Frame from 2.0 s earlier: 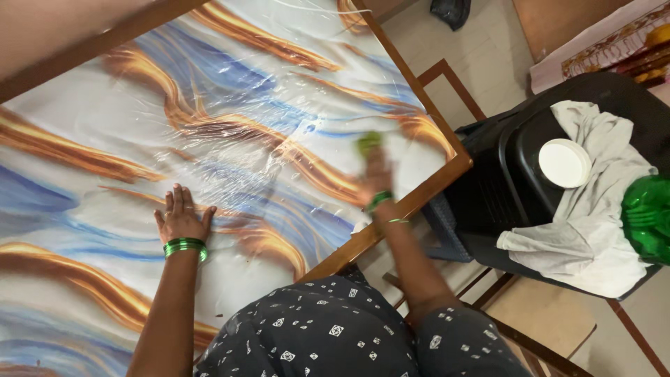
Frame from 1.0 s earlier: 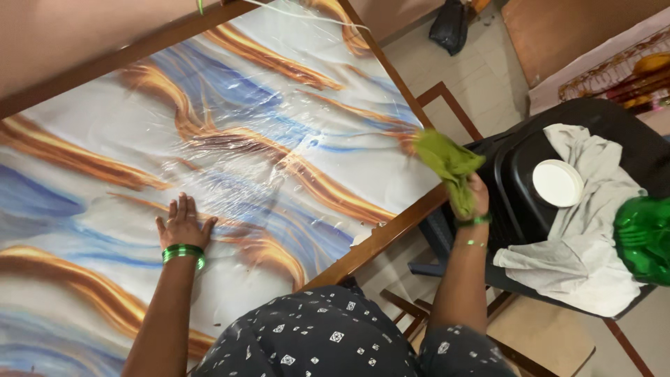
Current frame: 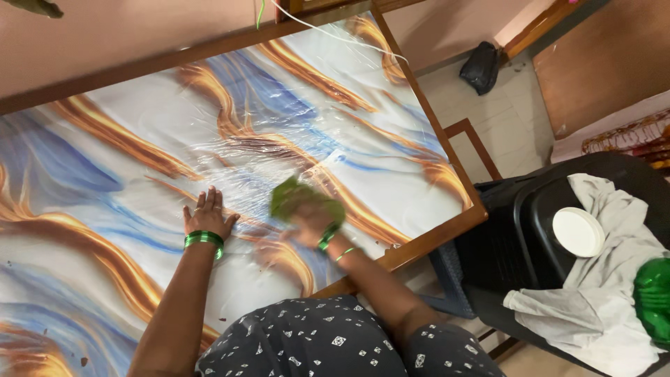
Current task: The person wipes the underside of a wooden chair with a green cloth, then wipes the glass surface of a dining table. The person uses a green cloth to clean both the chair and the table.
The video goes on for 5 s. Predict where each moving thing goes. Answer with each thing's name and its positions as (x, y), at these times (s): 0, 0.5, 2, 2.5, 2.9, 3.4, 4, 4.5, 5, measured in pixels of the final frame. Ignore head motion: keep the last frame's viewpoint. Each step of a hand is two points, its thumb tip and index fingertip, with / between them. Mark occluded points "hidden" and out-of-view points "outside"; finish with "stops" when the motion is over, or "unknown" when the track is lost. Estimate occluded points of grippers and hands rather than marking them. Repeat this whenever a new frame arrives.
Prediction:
green cloth: (300, 203) (418, 183) (316, 157) (334, 103) (375, 117) (232, 100) (374, 38) (425, 132) (416, 201)
white cable: (340, 39) (340, 39) (340, 39) (340, 39) (340, 39) (340, 39) (340, 39) (332, 67) (328, 143)
left hand: (237, 215)/(217, 189) (238, 215)/(220, 189) (239, 217)/(221, 192) (239, 220)/(222, 195) (213, 177)/(183, 159) (208, 171)/(180, 154) (211, 165)/(185, 150) (210, 166)/(184, 149) (202, 230)/(182, 207)
right hand: (283, 237)/(286, 212) (396, 194)/(408, 181) (285, 185)/(300, 172) (315, 121)/(324, 105) (348, 126)/(375, 105) (220, 123)/(224, 106) (348, 45)/(369, 28) (397, 132)/(422, 121) (380, 203)/(410, 188)

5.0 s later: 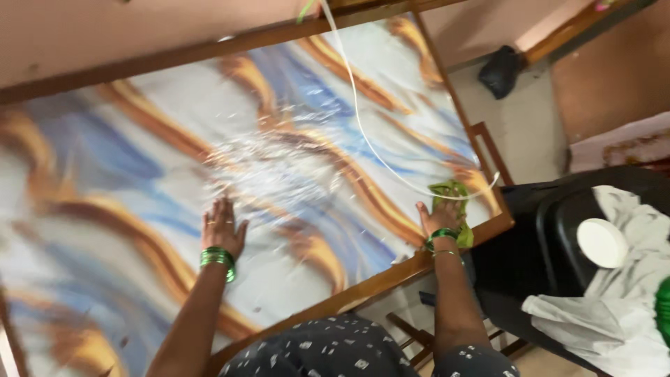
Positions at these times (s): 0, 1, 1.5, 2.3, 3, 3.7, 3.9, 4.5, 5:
green cloth: (452, 203) (343, 276) (337, 263) (527, 84) (274, 226) (431, 235) (322, 241) (428, 263) (269, 275)
white cable: (366, 141) (250, 206) (277, 196) (371, 85) (370, 78) stops
left hand: (245, 221)/(227, 198) (194, 302)/(175, 276) (192, 297)/(174, 272) (201, 264)/(194, 250) (200, 275)/(185, 252) (194, 269)/(199, 260) (201, 264)/(210, 257) (206, 263)/(205, 263) (208, 254)/(213, 242)
right hand: (417, 203)/(446, 190) (336, 297)/(334, 284) (338, 272)/(346, 252) (510, 90)/(532, 85) (272, 282)/(279, 232) (394, 250)/(419, 233) (305, 279)/(304, 258) (400, 273)/(436, 252) (268, 316)/(273, 282)

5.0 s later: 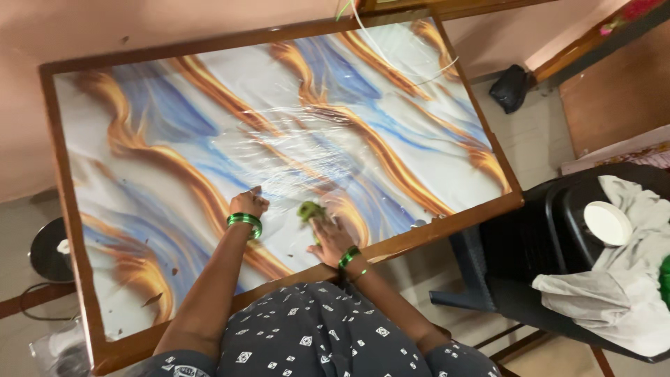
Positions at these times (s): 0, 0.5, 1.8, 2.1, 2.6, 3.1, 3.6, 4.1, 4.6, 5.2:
green cloth: (311, 213) (487, 183) (477, 182) (451, 164) (478, 126) (358, 91) (382, 60) (317, 38) (447, 33) (263, 123)
left hand: (257, 197)/(260, 189) (278, 190)/(268, 190) (307, 146)/(306, 147) (292, 149)/(293, 141) (295, 152)/(283, 155) (267, 147)/(265, 144) (252, 143)/(251, 145) (249, 143)/(249, 144) (248, 146)/(248, 145) (260, 148)/(258, 147)
right hand: (308, 248)/(313, 219) (455, 187)/(481, 183) (447, 202)/(455, 201) (430, 187)/(448, 173) (444, 135)/(471, 129) (350, 123)/(358, 99) (357, 82)/(378, 65) (312, 67)/(317, 42) (419, 48)/(442, 36) (273, 161)/(270, 126)

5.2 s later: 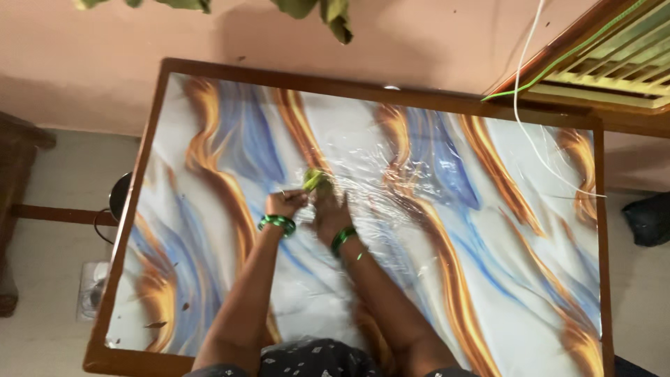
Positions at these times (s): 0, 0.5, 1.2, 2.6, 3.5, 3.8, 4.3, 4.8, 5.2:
green cloth: (315, 180) (489, 279) (356, 304) (205, 243) (404, 273) (289, 196) (394, 183) (405, 141) (273, 130)
left hand: (303, 198)/(303, 194) (209, 243)/(205, 236) (178, 279)/(177, 265) (116, 283)/(116, 276) (134, 263)/(134, 253) (153, 261)/(154, 252) (206, 229)/(201, 230) (208, 203)/(202, 203) (211, 210)/(205, 209)
right hand: (307, 224)/(321, 187) (435, 270)/(475, 264) (318, 323)/(354, 297) (191, 294)/(216, 246) (350, 275)/(404, 267) (263, 238)/(286, 197) (365, 208)/(392, 186) (364, 161)/(402, 146) (275, 173)/(282, 138)

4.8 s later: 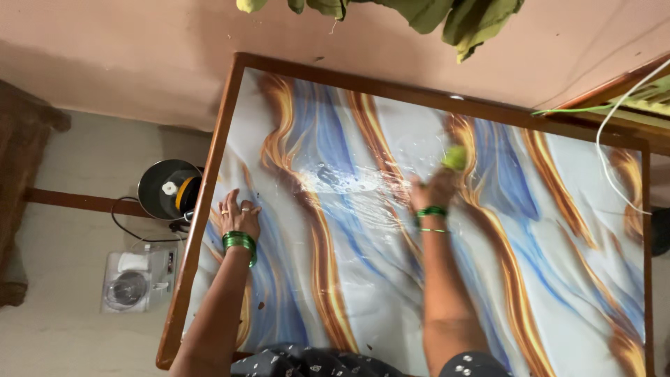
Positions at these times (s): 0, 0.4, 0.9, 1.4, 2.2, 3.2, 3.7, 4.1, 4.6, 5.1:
green cloth: (454, 159) (323, 139) (525, 152) (342, 68) (435, 147) (256, 213) (259, 247) (214, 301) (359, 298) (281, 300)
left hand: (258, 208)/(251, 207) (260, 215)/(254, 213) (268, 211)/(260, 209) (277, 211)/(270, 208) (267, 210)/(262, 208) (180, 240)/(181, 232) (181, 249)/(181, 242) (188, 248)/(185, 244) (195, 262)/(202, 258) (205, 260)/(212, 252)
right hand: (411, 175)/(449, 163) (322, 181)/(332, 148) (481, 148)/(517, 152) (304, 91)/(334, 67) (400, 166)/(429, 154) (243, 259)/(269, 224) (229, 287)/(258, 257) (208, 349)/(223, 316) (314, 313)/(344, 305) (264, 338)/(285, 312)

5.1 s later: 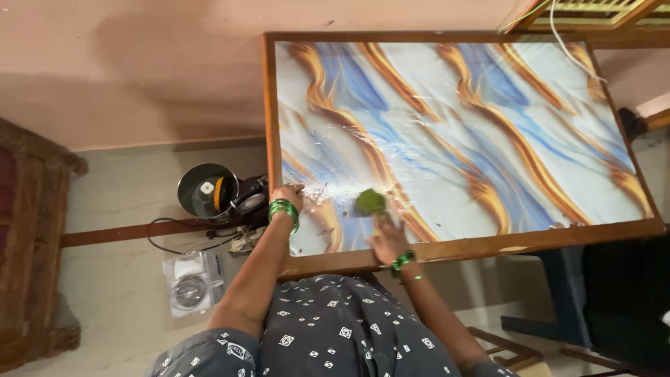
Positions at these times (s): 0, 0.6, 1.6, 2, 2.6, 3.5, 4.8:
green cloth: (370, 203) (425, 159) (436, 99) (384, 101) (467, 51) (318, 53) (272, 122)
left hand: (301, 192)/(303, 186) (318, 185)/(322, 183) (321, 163)/(318, 163) (324, 156)/(316, 155) (329, 144)/(324, 144) (328, 146)/(324, 144) (315, 192)/(308, 190)
right hand: (365, 236)/(375, 213) (406, 188)/(425, 167) (412, 126)/(436, 104) (384, 131)/(390, 108) (436, 63)/(462, 56) (322, 81)/(322, 61) (283, 157)/(282, 127)

